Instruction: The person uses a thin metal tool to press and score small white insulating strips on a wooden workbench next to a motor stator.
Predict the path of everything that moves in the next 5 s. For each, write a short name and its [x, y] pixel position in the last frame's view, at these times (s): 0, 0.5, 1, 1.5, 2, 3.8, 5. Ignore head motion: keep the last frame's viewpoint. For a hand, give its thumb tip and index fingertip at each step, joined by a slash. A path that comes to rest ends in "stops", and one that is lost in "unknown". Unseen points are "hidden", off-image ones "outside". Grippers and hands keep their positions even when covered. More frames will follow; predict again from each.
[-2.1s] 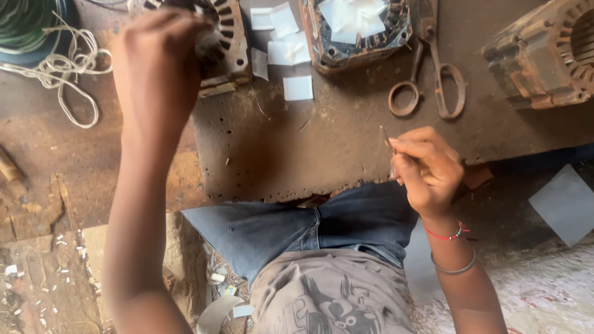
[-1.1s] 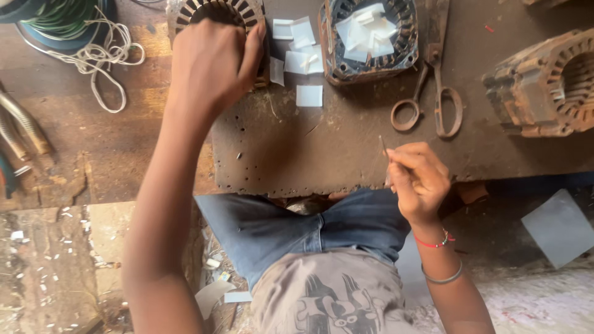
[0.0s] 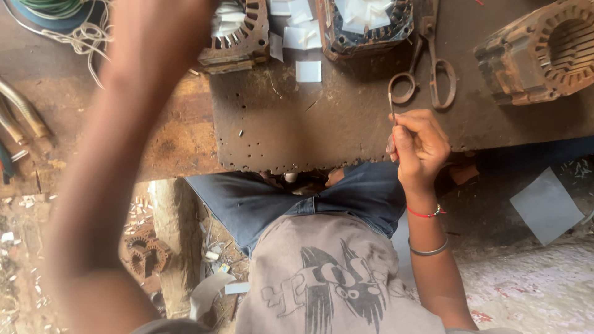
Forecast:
red-handled screwdriver: [394, 121] [379, 123] [324, 135] [314, 137] [336, 145] [369, 136] [331, 128]
white insulating paper square: hidden [305, 113] [307, 123] [295, 117] [303, 131] hidden hidden
white insulating paper square: [308, 71] [308, 71] [308, 71] [308, 71] [308, 71] [308, 71] [313, 122]
left hand: [200, 5]/outside [295, 146]/[304, 113] [301, 156]/[310, 131] [301, 145]/[307, 116] [299, 147]/[304, 129] unknown
right hand: [397, 116]/[391, 112] [386, 129]/[381, 122] [348, 150]/[327, 132] [339, 149]/[324, 136] [361, 164]/[341, 140] [372, 135]/[367, 120] [350, 142]/[334, 124]

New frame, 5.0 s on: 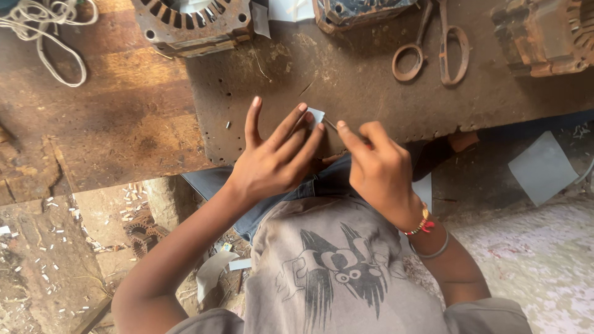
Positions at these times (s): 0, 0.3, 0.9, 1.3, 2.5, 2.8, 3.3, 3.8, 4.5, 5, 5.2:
red-handled screwdriver: [336, 128] [329, 127] [331, 116] [319, 156] [327, 141] [327, 141] [398, 117] [400, 125] [403, 127] [394, 130] [384, 156]
white insulating paper square: [314, 117] [307, 115] [309, 113] [300, 115] [310, 127] [309, 125] [310, 160] hidden hidden hidden hidden
white insulating paper square: [261, 19] [261, 19] [261, 19] [261, 19] [261, 19] [261, 19] [261, 19] [261, 19] [272, 31] [312, 125] [312, 126]
left hand: [311, 154]/[318, 124] [306, 145]/[312, 122] [303, 140]/[313, 118] [307, 140]/[308, 121] [303, 153]/[309, 132] [300, 148]/[312, 124] [298, 157]/[302, 156] [189, 40]/outside [247, 93]/[265, 67] [300, 146]/[313, 127] [312, 155]/[320, 133]
right hand: [357, 143]/[340, 125] [354, 142]/[335, 123] [348, 132]/[338, 116] [344, 162]/[331, 150] [353, 149]/[334, 134] [340, 145]/[334, 137] [399, 114]/[394, 100] [404, 121]/[397, 104] [408, 125]/[400, 110] [399, 125]/[389, 116] [374, 139]/[361, 126]

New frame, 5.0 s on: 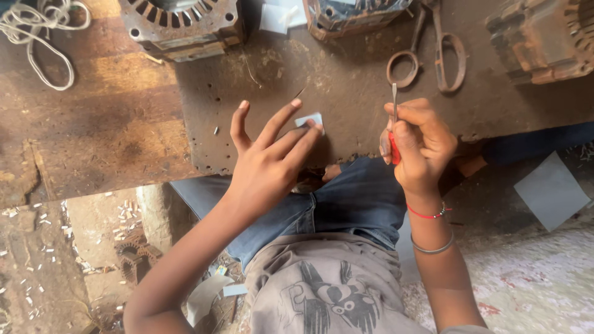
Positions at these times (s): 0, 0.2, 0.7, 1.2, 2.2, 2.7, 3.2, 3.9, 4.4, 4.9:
red-handled screwdriver: [394, 126] [384, 153] [335, 124] [352, 160] [328, 128] [382, 112] [387, 112] [387, 111] [380, 121] [328, 118]
white insulating paper square: [310, 123] [310, 124] [313, 118] [306, 124] [309, 125] [298, 155] hidden hidden hidden hidden
white insulating paper square: hidden hidden hidden hidden hidden hidden hidden [304, 85] [305, 115] [305, 119]
left hand: [297, 144]/[311, 124] [310, 154]/[317, 130] [304, 146]/[317, 127] [313, 148]/[308, 139] [298, 154]/[312, 128] [292, 160]/[294, 151] unknown
right hand: [399, 120]/[389, 112] [373, 136]/[360, 121] [361, 140]/[341, 122] [347, 172]/[337, 160] [345, 141]/[335, 128] [384, 111]/[376, 100] [394, 109]/[387, 102] [394, 112]/[387, 105] [382, 116]/[376, 108] [358, 136]/[331, 112]

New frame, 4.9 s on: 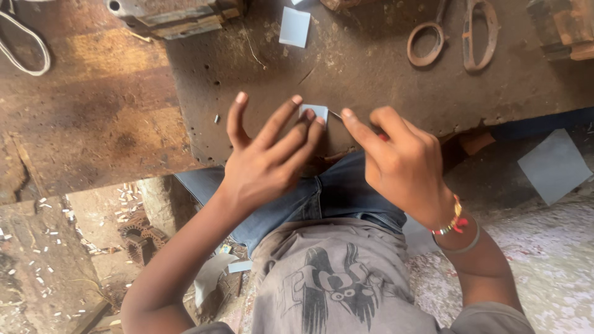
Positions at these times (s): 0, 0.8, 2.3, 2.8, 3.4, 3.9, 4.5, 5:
red-handled screwdriver: [340, 116] [335, 138] [334, 139] [409, 127] [414, 123] [412, 124] [373, 136] [347, 137]
white insulating paper square: [314, 116] [308, 119] [315, 119] [227, 9] hidden hidden hidden hidden
white insulating paper square: [294, 27] [294, 27] [294, 27] [294, 27] [294, 27] [323, 101] [324, 133] [322, 128]
left hand: [305, 141]/[325, 119] [316, 141]/[319, 121] [313, 148]/[320, 119] [189, 36]/[198, 41] [251, 50]/[273, 5] [319, 122]/[318, 87] [321, 160]/[331, 135] [320, 154]/[330, 128]
right hand: [373, 135]/[344, 111] [363, 147]/[347, 138] [359, 147]/[346, 137] [413, 124]/[409, 104] [418, 121]/[413, 103] [415, 121]/[407, 106] [388, 137]/[366, 121] [364, 142]/[353, 130]

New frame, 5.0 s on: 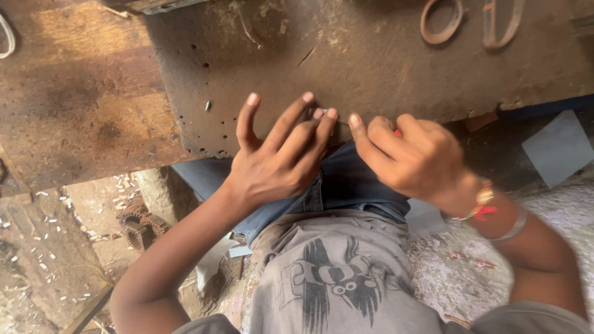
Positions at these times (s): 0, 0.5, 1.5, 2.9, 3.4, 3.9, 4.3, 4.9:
red-handled screwdriver: [347, 122] [327, 190] [339, 113] [401, 109] [404, 103] [406, 102] [400, 103] [352, 97]
white insulating paper square: [320, 113] [318, 108] [313, 105] [231, 18] hidden hidden hidden hidden
white insulating paper square: hidden hidden hidden hidden hidden hidden [306, 37] [311, 57]
left hand: [318, 142]/[329, 113] [313, 133]/[324, 116] [321, 140]/[322, 114] [197, 41]/[210, 38] [227, 14]/outside outside [285, 82]/[302, 42] [331, 145]/[331, 105]
right hand: [366, 128]/[353, 115] [356, 190]/[335, 179] [374, 133]/[345, 109] [408, 101]/[397, 91] [411, 100]/[400, 89] [411, 100]/[402, 91] [406, 102]/[397, 95] [385, 115]/[362, 95]

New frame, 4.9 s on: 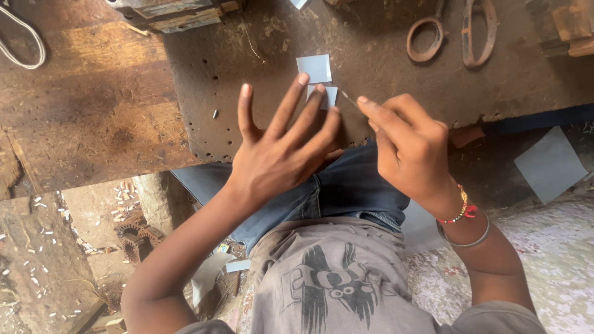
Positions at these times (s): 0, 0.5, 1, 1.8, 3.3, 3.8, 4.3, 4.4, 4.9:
red-handled screwdriver: [354, 102] [348, 121] [350, 117] [348, 144] [414, 104] [396, 133] [343, 116] [341, 117] [342, 173]
white insulating paper square: [323, 96] [327, 110] [331, 107] [311, 116] hidden hidden hidden hidden hidden
white insulating paper square: [315, 69] [315, 69] [315, 69] [315, 69] [315, 69] [319, 117] [320, 116] [317, 114] [316, 109]
left hand: [334, 148]/[334, 109] [322, 144]/[331, 118] [316, 132]/[331, 110] [308, 134]/[318, 114] unknown
right hand: [384, 119]/[362, 99] [379, 135]/[354, 115] [366, 125]/[363, 117] [385, 154]/[358, 139] [415, 102]/[410, 87] [399, 121]/[389, 109] [369, 131]/[351, 116] [357, 127]/[350, 118] [371, 170]/[351, 162]

